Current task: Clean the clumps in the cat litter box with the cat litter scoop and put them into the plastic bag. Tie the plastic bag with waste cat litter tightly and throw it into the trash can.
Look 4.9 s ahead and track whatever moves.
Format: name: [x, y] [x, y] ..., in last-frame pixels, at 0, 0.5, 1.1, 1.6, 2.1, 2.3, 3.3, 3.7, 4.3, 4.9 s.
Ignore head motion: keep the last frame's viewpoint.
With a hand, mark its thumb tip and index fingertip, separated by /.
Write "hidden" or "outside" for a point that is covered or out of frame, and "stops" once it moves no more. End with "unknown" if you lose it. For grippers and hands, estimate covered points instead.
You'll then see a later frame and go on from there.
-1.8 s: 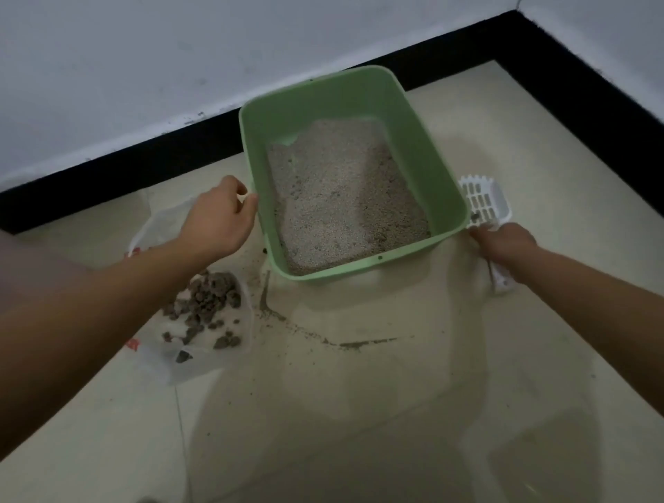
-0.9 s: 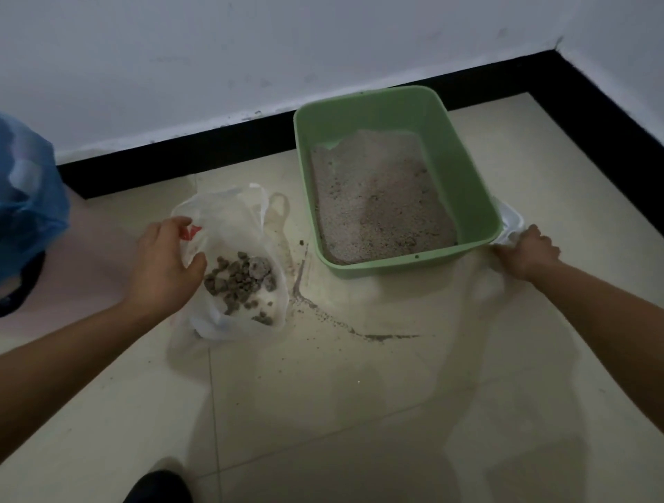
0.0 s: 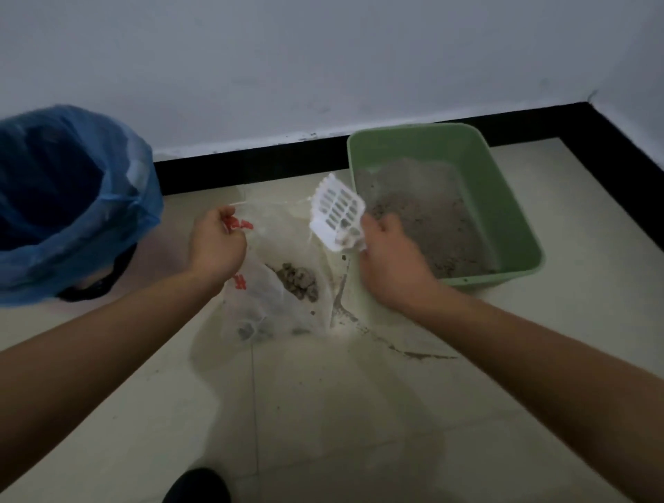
white slotted litter scoop: [341, 220] [294, 239] [396, 205] [580, 283] [531, 298] stops
translucent plastic bag with red print: [280, 278] [274, 282] [288, 276] [295, 279] [297, 270] [297, 270] [278, 270] [289, 285] [282, 252] [293, 255]
left hand: [234, 232]/[232, 207] [231, 233]/[228, 210] [261, 233]/[263, 209] [283, 242]/[286, 219] [282, 265]/[280, 229] [292, 334]/[295, 313] [229, 263]/[220, 261] [291, 290]/[270, 252] [186, 153]/[199, 171] [270, 217]/[240, 196]
right hand: [372, 251]/[365, 215] [343, 281]/[318, 229] [407, 236]/[421, 209] [565, 300]/[562, 306] [467, 223]/[486, 207] [344, 231]/[337, 216] [336, 181]/[329, 171] [363, 188]/[364, 207] [359, 130]/[354, 143] [368, 194]/[363, 178]

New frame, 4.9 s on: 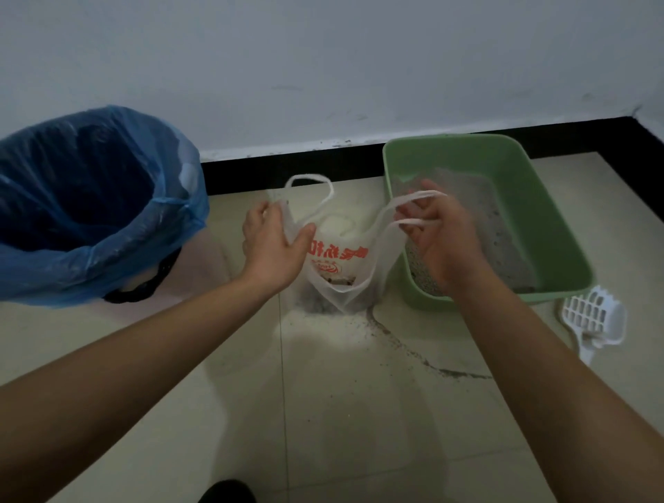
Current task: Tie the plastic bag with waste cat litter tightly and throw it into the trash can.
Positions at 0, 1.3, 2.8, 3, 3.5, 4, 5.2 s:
translucent plastic bag with red print: [338, 264] [336, 271] [328, 270] [326, 271] [333, 273] stops
left hand: [313, 224]/[281, 202] [329, 214]/[317, 222] [307, 214]/[323, 213] [315, 219]/[333, 219] [293, 198]/[312, 209] [311, 201]/[328, 222] [311, 263]/[307, 257]
right hand: [418, 205]/[414, 188] [360, 245]/[360, 255] [348, 259]/[354, 257] [332, 263]/[334, 231] [340, 266]/[341, 278] [361, 218]/[347, 222] [364, 252]/[369, 276]

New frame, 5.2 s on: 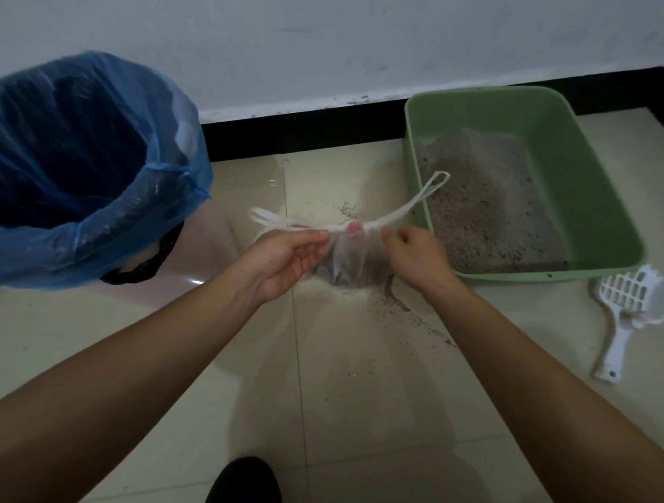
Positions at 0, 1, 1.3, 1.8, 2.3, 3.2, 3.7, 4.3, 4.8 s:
translucent plastic bag with red print: [355, 254] [341, 259] [340, 259] [334, 262] [343, 265] [349, 265] [344, 261] [337, 258] [336, 260]
left hand: [328, 238]/[323, 231] [308, 228]/[316, 233] [320, 251]/[329, 230] [326, 225]/[326, 233] [331, 229]/[339, 246] [328, 229]/[341, 241] [337, 244]/[302, 231] [318, 231]/[306, 227] [314, 229]/[317, 219]
right hand: [386, 225]/[391, 251] [371, 237]/[373, 254] [362, 258]/[360, 250] [341, 254]/[337, 256] [393, 200]/[361, 221] [398, 199]/[402, 216] [384, 224]/[393, 233] [342, 242]/[340, 245] [345, 253]/[342, 243]

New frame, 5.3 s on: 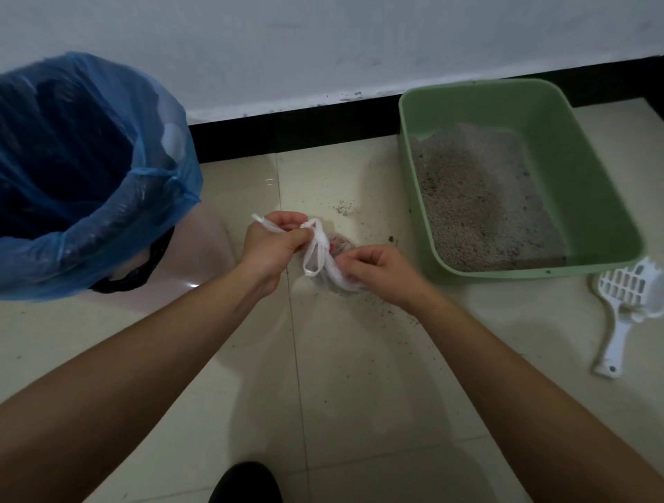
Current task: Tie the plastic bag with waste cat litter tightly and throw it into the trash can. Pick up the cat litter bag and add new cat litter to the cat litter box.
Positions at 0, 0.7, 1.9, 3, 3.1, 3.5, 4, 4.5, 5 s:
translucent plastic bag with red print: [332, 262] [341, 266] [342, 133] [182, 197] [182, 197] [182, 197] [182, 197] [182, 197] hidden
left hand: [311, 235]/[306, 223] [320, 242]/[312, 236] [283, 107]/[283, 105] outside outside outside unknown
right hand: [340, 264]/[333, 263] [350, 232]/[350, 231] [386, 79]/[388, 84] [102, 107]/[125, 119] [126, 91]/[144, 103] [136, 52]/[149, 56] outside unknown

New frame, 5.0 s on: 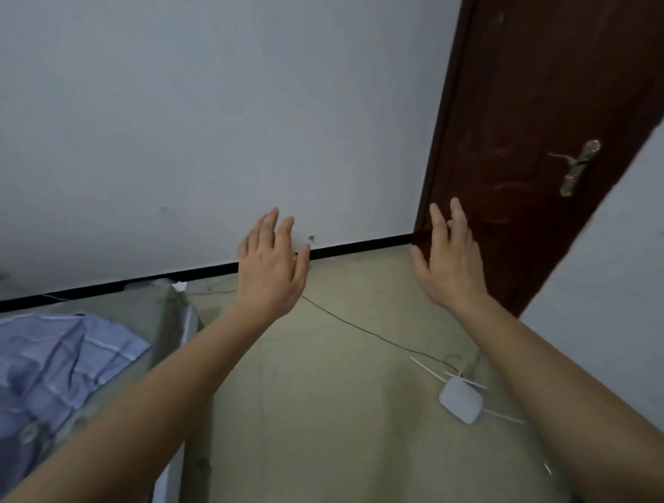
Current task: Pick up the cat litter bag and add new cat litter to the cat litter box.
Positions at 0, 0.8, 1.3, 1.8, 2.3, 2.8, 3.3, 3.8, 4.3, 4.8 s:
orange and white cat litter bag: [285, 259] [285, 259] [285, 259] [285, 259] [282, 258] [289, 260] [305, 241] [315, 210] [307, 237] [335, 354]
left hand: [303, 246]/[287, 223] [255, 157]/[246, 150] [235, 159]/[230, 156] [251, 212]/[250, 212] [269, 242]/[263, 242] [274, 242]/[276, 246] [287, 219]/[285, 226] [292, 176]/[286, 180] [301, 177]/[295, 191] [335, 272]/[306, 275]
right hand: [415, 247]/[438, 208] [307, 148]/[316, 136] [273, 155]/[280, 151] [279, 208]/[282, 211] [279, 237]/[283, 239] [300, 241]/[298, 244] [313, 225]/[310, 225] [308, 199]/[304, 197] [297, 214]/[293, 214] [299, 346]/[293, 340]

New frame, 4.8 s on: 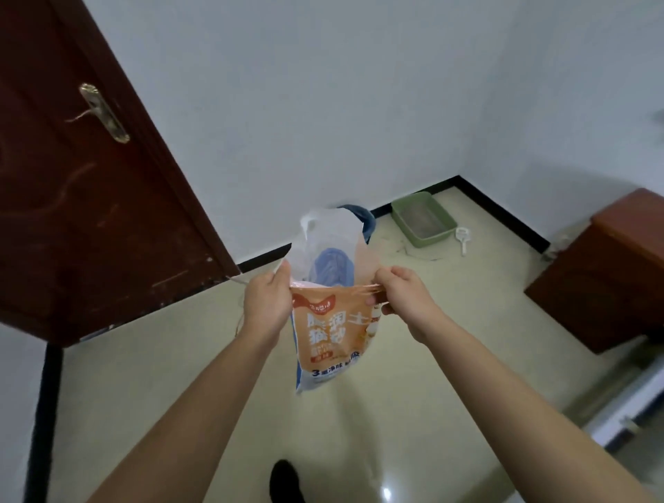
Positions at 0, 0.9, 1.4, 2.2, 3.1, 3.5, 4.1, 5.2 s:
orange and white cat litter bag: [332, 306] [463, 187] [462, 208] [440, 239] [436, 250] [439, 251] [449, 246] [459, 243]
left hand: [284, 262]/[290, 294] [462, 147]/[464, 161] [461, 177]/[459, 190] [431, 214]/[432, 221] [443, 227]/[441, 225] [458, 232]/[445, 214] [463, 219]/[463, 222] [441, 210]/[444, 218]
right hand: [378, 278]/[373, 286] [508, 156]/[504, 162] [498, 187]/[496, 190] [465, 219]/[462, 231] [448, 247]/[444, 251] [446, 249]/[445, 250] [470, 252]/[456, 248] [470, 235]/[469, 239]

